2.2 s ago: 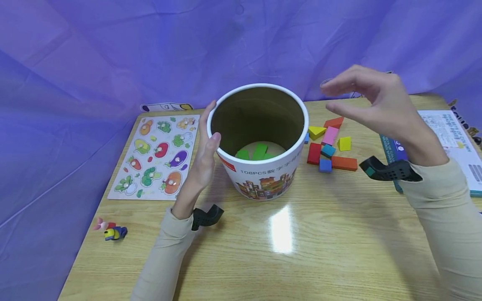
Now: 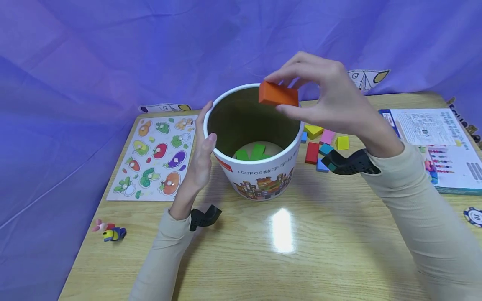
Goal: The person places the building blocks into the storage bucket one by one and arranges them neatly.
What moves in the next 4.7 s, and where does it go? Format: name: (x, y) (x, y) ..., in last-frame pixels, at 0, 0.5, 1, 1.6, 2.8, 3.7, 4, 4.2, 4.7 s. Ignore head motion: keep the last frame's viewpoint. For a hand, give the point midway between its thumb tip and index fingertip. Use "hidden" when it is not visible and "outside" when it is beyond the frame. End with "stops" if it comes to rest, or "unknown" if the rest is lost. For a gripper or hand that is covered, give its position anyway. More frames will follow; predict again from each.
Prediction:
orange rectangular block: (279, 94) (263, 109) (261, 109) (243, 146) stops
light blue cube block: (322, 166) (322, 166) (322, 166) (322, 166) (323, 166) (332, 117) (290, 100) (272, 104) (264, 109)
right hand: (273, 98) (255, 111) (253, 112) (271, 107) (316, 168) (329, 123) (291, 103) (272, 108) (261, 113)

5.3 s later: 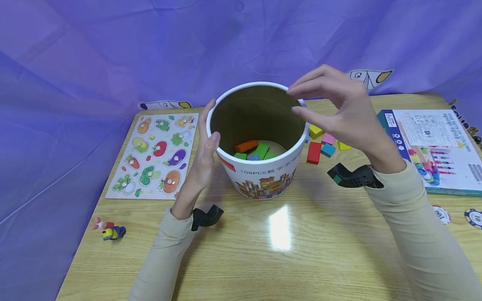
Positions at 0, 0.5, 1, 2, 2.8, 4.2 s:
small yellow block: (344, 146) (344, 146) (344, 145) (352, 132) (282, 117) hidden
right hand: (293, 105) (336, 125) (335, 144) (346, 131) (277, 118) (327, 113)

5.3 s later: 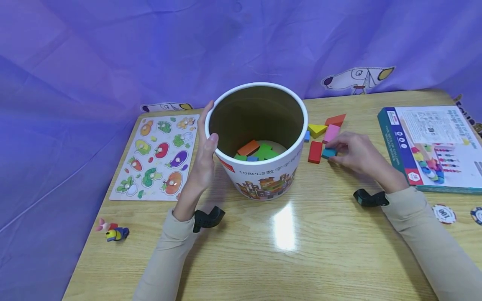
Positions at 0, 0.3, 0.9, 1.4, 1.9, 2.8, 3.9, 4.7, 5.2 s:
teal cube block: (329, 153) (331, 158) (336, 157) (342, 108) (274, 113) (265, 113) hidden hidden hidden
red rectangular block: (315, 152) (315, 152) (315, 152) (315, 152) (315, 152) (315, 152) (315, 152) (315, 161) (326, 152)
right hand: (327, 154) (327, 158) (331, 158) (339, 116) (273, 116) (264, 115) (319, 138) (311, 162) (321, 153)

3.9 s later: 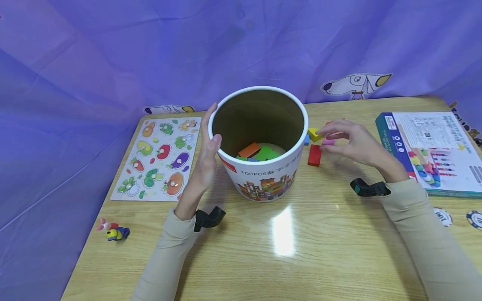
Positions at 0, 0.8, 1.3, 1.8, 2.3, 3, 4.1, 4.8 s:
red rectangular block: (314, 156) (314, 163) (325, 153) (327, 113) (282, 111) (272, 121) (269, 158) (269, 158)
right hand: (318, 141) (310, 165) (320, 155) (327, 119) (280, 116) (273, 113) (318, 127) (311, 136)

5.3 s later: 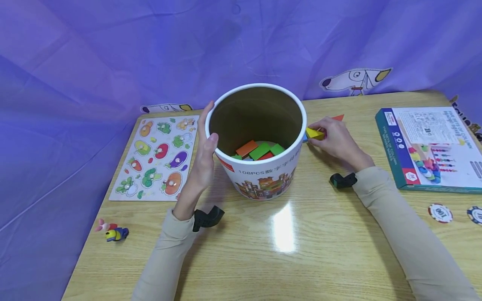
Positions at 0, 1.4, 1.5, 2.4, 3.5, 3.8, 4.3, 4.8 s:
yellow triangular block: (314, 134) (265, 113) (264, 113) (267, 155) stops
orange triangular block: (338, 118) hidden hidden hidden (333, 121) (333, 120) (342, 106) (318, 72)
right hand: (307, 135) (264, 117) (262, 118) (281, 102) (334, 120) (334, 119) (342, 103) (322, 73)

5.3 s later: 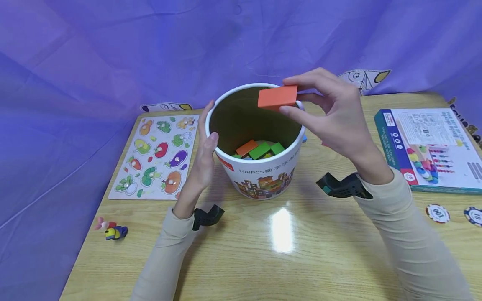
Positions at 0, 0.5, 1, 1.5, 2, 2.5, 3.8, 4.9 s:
orange triangular block: (277, 98) (252, 140) stops
pink rectangular block: (330, 137) (330, 137) (330, 137) (330, 137) (330, 137) (333, 130) (275, 108) (265, 150)
right hand: (283, 99) (282, 103) (320, 95) (323, 126) (325, 137) (328, 130) (272, 112) (308, 102)

